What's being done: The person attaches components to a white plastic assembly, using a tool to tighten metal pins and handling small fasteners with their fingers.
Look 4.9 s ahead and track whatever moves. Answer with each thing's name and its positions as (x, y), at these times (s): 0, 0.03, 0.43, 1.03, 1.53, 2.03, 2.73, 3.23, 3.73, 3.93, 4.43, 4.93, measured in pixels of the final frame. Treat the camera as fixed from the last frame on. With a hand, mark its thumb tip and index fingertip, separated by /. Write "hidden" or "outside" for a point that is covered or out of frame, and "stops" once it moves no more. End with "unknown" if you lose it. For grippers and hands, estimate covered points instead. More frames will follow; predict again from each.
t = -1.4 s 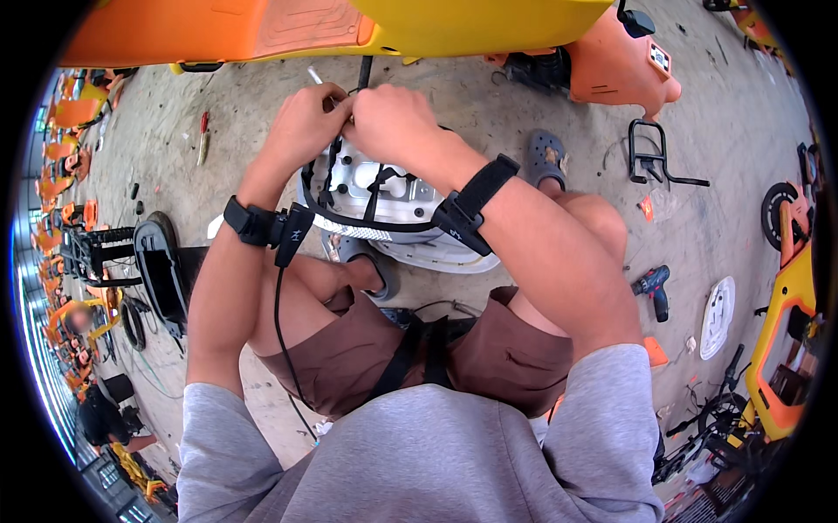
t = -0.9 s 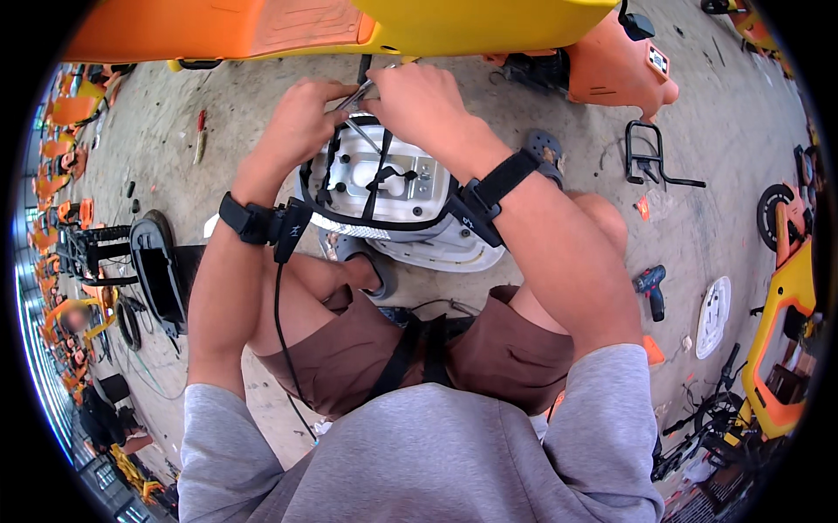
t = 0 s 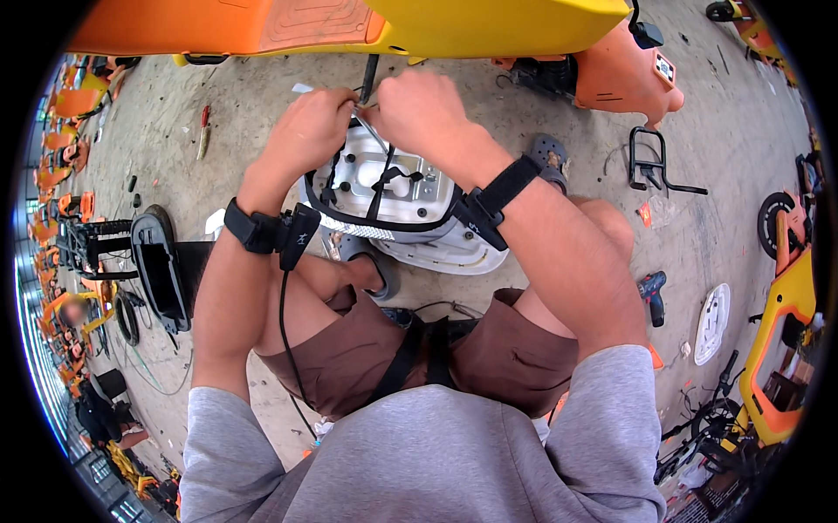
silver metal socket wrench: (343, 99) (342, 101) (339, 104) (368, 93) (360, 103) (347, 100) (364, 90) (367, 101) (345, 103) (344, 95) (338, 93) (339, 82)
left hand: (351, 104)/(350, 102) (353, 103)/(350, 103) (358, 103)/(340, 98) (352, 116)/(359, 96) (354, 110)/(353, 102) (364, 102)/(353, 93) (353, 108)/(362, 81) (361, 93)/(369, 76) (364, 100)/(357, 105) (366, 102)/(356, 99) (360, 103)/(338, 77) (349, 103)/(350, 76)
right hand: (366, 115)/(394, 114) (365, 118)/(392, 116) (362, 143)/(380, 131) (376, 98)/(381, 84) (385, 107)/(398, 108) (366, 140)/(385, 131) (380, 102)/(378, 72) (404, 105)/(406, 107) (377, 118)/(384, 121) (358, 130)/(381, 130) (355, 157)/(382, 137) (389, 114)/(384, 101)

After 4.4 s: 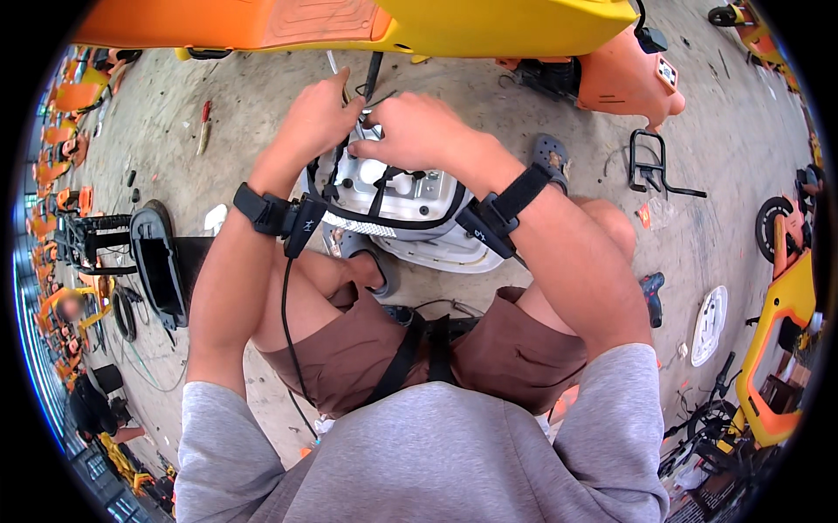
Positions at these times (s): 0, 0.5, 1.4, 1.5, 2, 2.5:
silver metal socket wrench: (343, 89) (344, 78) (343, 72) (340, 73) (386, 81) (386, 80)
left hand: (364, 100)/(343, 73) (354, 99)/(355, 72) (347, 98)/(337, 77) (347, 94)/(337, 79) (378, 108)/(368, 97) (388, 106)/(372, 107)
right hand: (359, 153)/(386, 133) (394, 111)/(389, 98) (445, 162)/(472, 149) (443, 186)/(476, 173) (455, 195)/(475, 168) (452, 199)/(476, 175)

